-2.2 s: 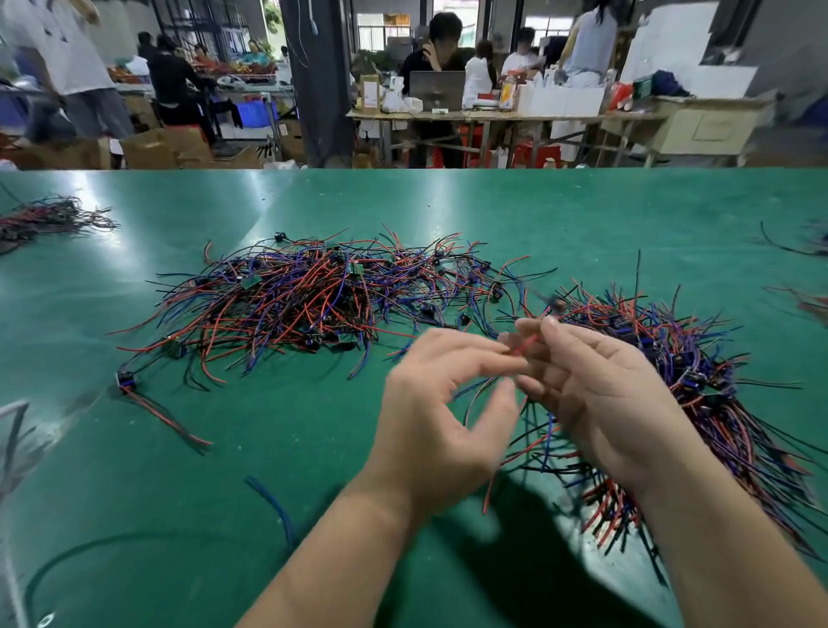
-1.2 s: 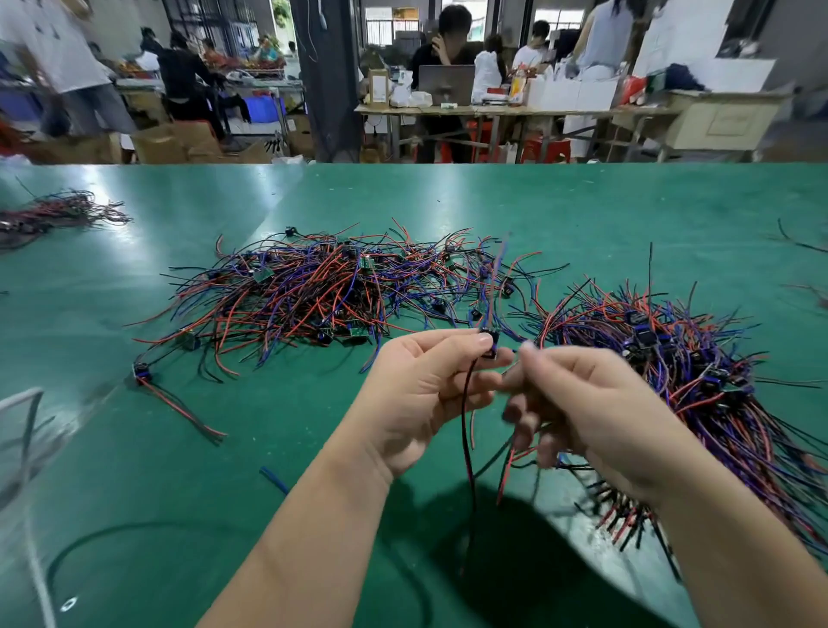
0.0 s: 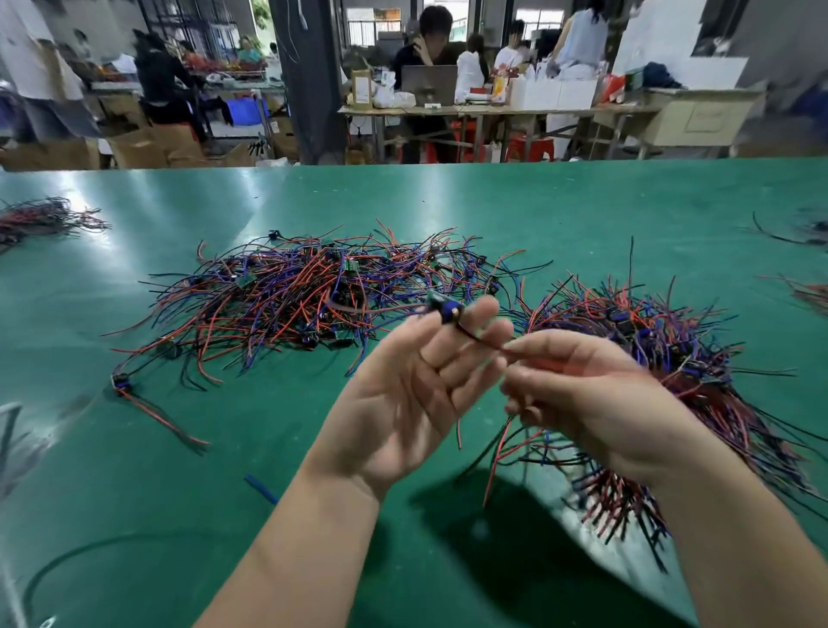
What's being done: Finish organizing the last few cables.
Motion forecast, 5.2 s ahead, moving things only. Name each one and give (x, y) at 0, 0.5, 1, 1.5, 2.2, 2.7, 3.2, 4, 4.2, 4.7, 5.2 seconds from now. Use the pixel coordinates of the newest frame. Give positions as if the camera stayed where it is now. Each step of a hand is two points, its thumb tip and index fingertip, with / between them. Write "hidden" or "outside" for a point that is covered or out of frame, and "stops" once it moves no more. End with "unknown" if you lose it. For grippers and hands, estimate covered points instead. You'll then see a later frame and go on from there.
small circuit module with red, black and blue wires: (448, 311) (497, 333) (535, 374) (539, 392) (489, 407) (500, 352) hidden hidden hidden hidden hidden
small circuit module with red, black and blue wires: hidden hidden hidden hidden hidden hidden hidden (470, 411) (456, 378) (379, 355) (388, 364)
bundle of aligned red, blue and black cables: (660, 369) (660, 369) (660, 369) (660, 369) (660, 369) (660, 369) (660, 369) (660, 369) (660, 369) (651, 398) (683, 394)
left hand: (452, 309)/(490, 311) (520, 361)/(502, 343) (559, 387)/(536, 382) (548, 390)/(558, 409) (508, 398)/(515, 413) (495, 344)/(508, 369) (412, 389)/(370, 359) (445, 303)/(443, 407) (460, 343)/(475, 405) (372, 321)/(393, 329) (385, 332)/(406, 340)
right hand: (510, 382)/(497, 361) (537, 332)/(519, 319) (529, 339)/(517, 334) (523, 354)/(526, 358) (592, 298)/(613, 287) (488, 367)/(495, 344) (614, 306)/(640, 260) (465, 394)/(453, 379) (452, 458)/(417, 464) (470, 410)/(450, 383) (569, 405)/(565, 406)

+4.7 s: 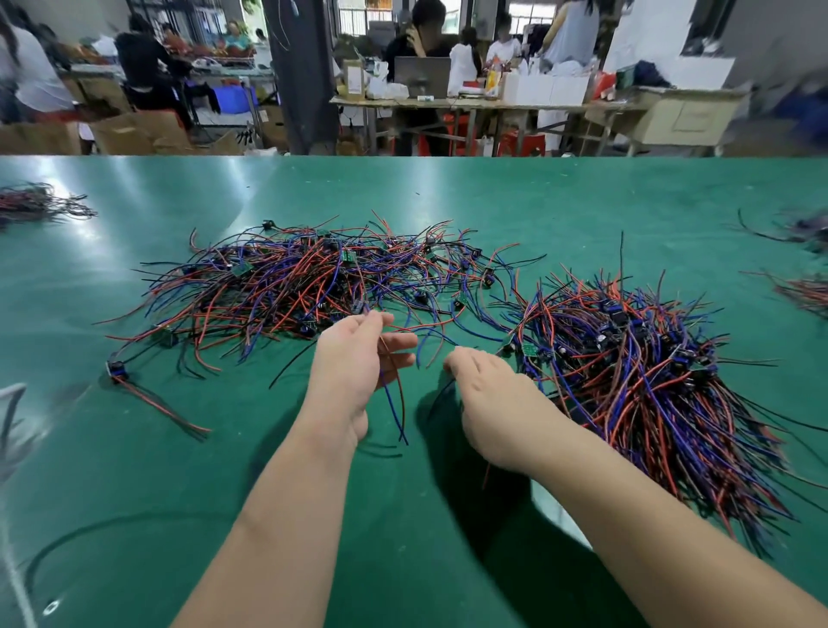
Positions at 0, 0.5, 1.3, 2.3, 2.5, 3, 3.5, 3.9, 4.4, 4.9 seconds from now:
small circuit module with red, black and blue wires: (380, 343) (384, 359) (383, 320) (505, 346) (496, 355) (503, 336) (513, 392) (534, 449) (477, 305) (531, 350)
bundle of aligned red, blue and black cables: (647, 382) (675, 381) (689, 375) stops
loose blue wire: hidden hidden (426, 334) (308, 368) stops
left hand: (373, 310)/(395, 318) (386, 320)/(407, 328) (403, 318)/(419, 332) (494, 348)/(491, 366) (487, 352)/(489, 375) (492, 334)/(504, 364) (517, 404)/(506, 418) (529, 479)/(509, 458) (434, 290)/(454, 312) (515, 351)/(513, 368)
right hand: (469, 397)/(448, 372) (563, 393)/(560, 394) (441, 327)/(452, 328) (492, 338)/(486, 328) (481, 346)/(471, 342) (490, 335)/(479, 327) (511, 342)/(503, 341) (566, 309)/(571, 321) (496, 366)/(495, 349) (520, 333)/(509, 327)

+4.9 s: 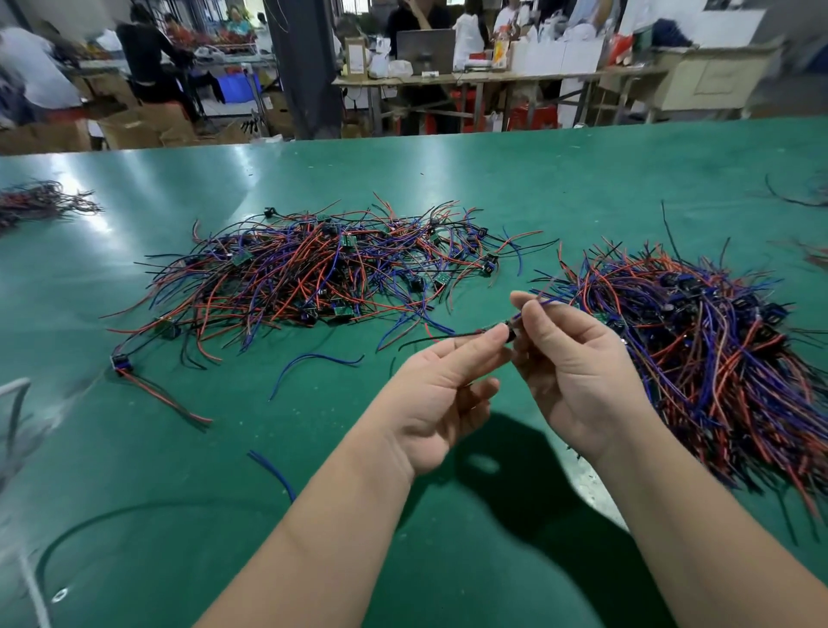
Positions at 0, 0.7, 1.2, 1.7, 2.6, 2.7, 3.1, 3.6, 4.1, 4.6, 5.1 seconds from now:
small circuit module with red, black and blue wires: hidden (553, 372) (560, 478) (502, 419) (571, 318) (592, 348) (584, 467) stops
small circuit module with red, black and blue wires: hidden hidden hidden hidden hidden hidden (309, 315) (310, 309) (525, 366) (461, 301) (429, 281)
left hand: (515, 332)/(514, 350) (536, 374)/(525, 407) (544, 484)/(535, 491) (521, 420)/(509, 427) (436, 349)/(453, 342) (406, 338)/(423, 331) (323, 353)/(328, 341) (309, 308)/(316, 296) (542, 405)/(537, 414) (451, 284)/(485, 310) (426, 271)/(498, 281)
right hand: (522, 312)/(510, 306) (494, 343)/(485, 355) (536, 325)/(541, 324) (577, 309)/(583, 296) (593, 301)/(583, 288) (586, 346)/(580, 338) (529, 369)/(555, 374) (507, 367)/(504, 367) (517, 328)/(497, 310) (473, 413)/(453, 364) (509, 354)/(495, 350)

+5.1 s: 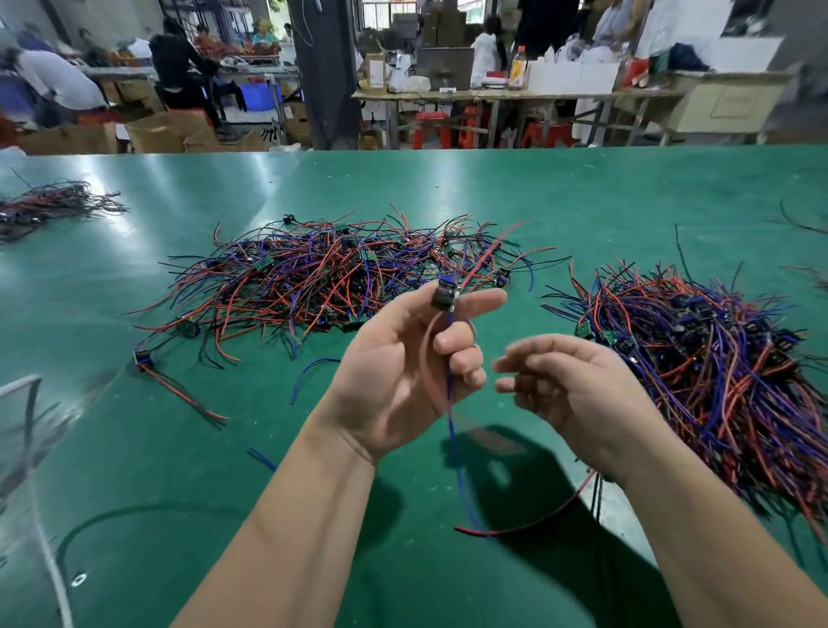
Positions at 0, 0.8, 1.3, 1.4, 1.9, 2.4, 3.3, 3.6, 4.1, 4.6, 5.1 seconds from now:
small circuit module with red, black and blue wires: (445, 294) (522, 376) (536, 386) (519, 349) (520, 334) (539, 388) (505, 413) (484, 356) (580, 340) (580, 361) (581, 386)
small circuit module with red, black and blue wires: hidden hidden hidden hidden hidden hidden hidden hidden hidden (316, 315) (340, 259)
left hand: (442, 284)/(511, 296) (539, 391)/(527, 399) (537, 398)/(556, 403) (521, 355)/(545, 354) (555, 369)/(544, 343) (553, 385)/(549, 400) (521, 408)/(505, 426) (489, 342)/(494, 361) (344, 322)/(344, 305) (306, 317)/(308, 303) (339, 282)/(338, 257)
right hand: (519, 367)/(505, 363) (543, 333)/(546, 342) (647, 301)/(627, 296) (567, 335)/(564, 322) (537, 328)/(536, 324) (531, 362)/(519, 347) (667, 288)/(669, 294) (502, 351)/(509, 326) (572, 351)/(566, 323) (500, 378)/(485, 358) (438, 388)/(419, 371)

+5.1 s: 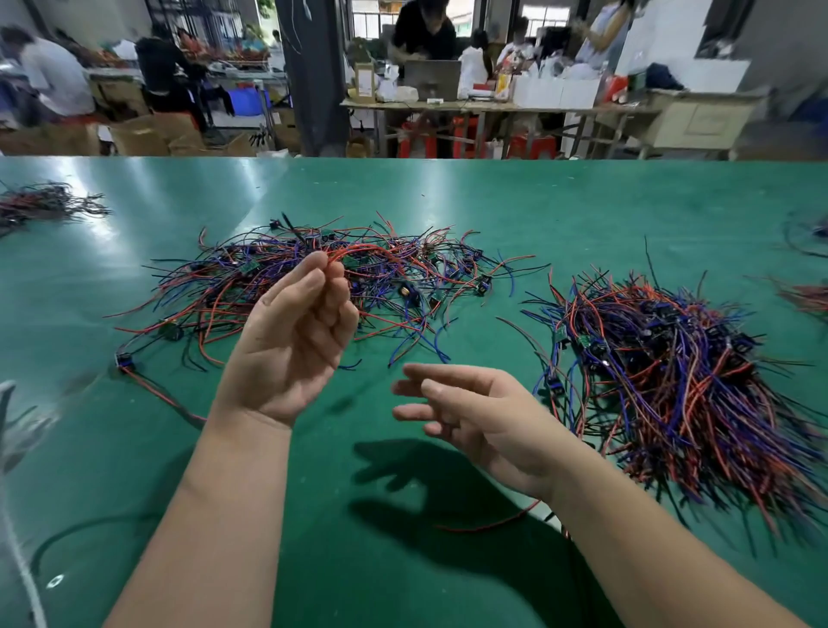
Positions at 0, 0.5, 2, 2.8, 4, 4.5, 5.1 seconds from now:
small circuit module with red, black and blue wires: (323, 263) (500, 344) (519, 439) (467, 324) (485, 401) (500, 352) (567, 341)
left hand: (322, 284)/(322, 261) (417, 424)/(426, 412) (522, 460)/(528, 458) (479, 339)/(456, 330) (493, 408)/(476, 397) (410, 311)/(419, 332) (323, 311)/(349, 300)
right hand: (419, 389)/(401, 373) (463, 351)/(437, 335) (573, 299)/(588, 311) (490, 343)/(476, 330) (615, 303)/(591, 308) (505, 344)/(507, 337) (560, 343)/(561, 321)

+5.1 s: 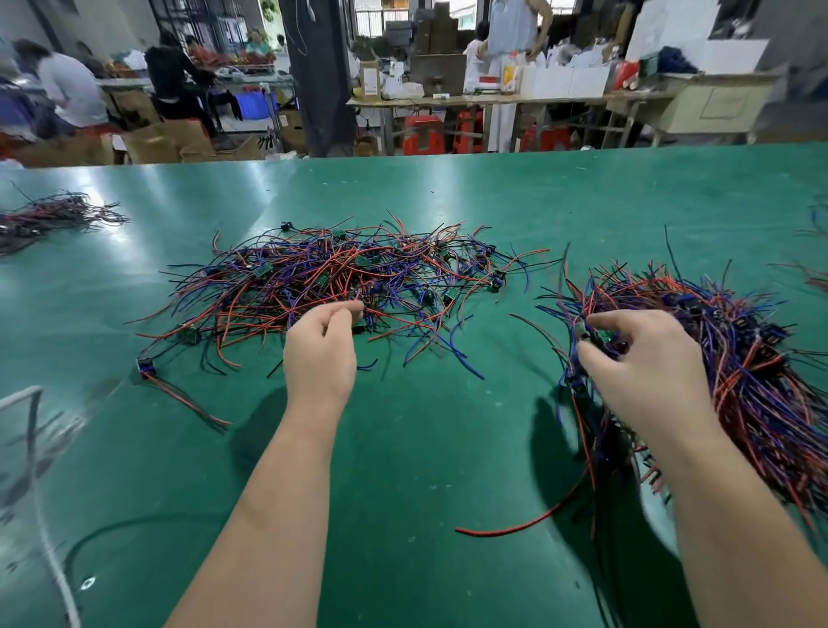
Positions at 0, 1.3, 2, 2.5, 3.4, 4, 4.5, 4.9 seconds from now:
small circuit module with red, black and blue wires: (589, 337) (542, 364) stops
small circuit module with red, black and blue wires: (358, 312) (557, 312) (526, 385) (551, 466) (469, 321) (520, 357) (526, 405) (505, 465)
left hand: (338, 312)/(364, 301) (386, 329)/(412, 349) (548, 404)/(533, 415) (547, 497)/(537, 487) (465, 312)/(487, 322) (481, 306)/(484, 349) (526, 406)/(511, 403) (518, 457)/(501, 457)
right hand: (580, 339)/(581, 317) (579, 309)/(566, 290) (522, 370)/(513, 373) (606, 296)/(595, 308) (466, 366)/(480, 309) (531, 341)/(529, 344) (507, 386)/(513, 391) (601, 309)/(608, 316)

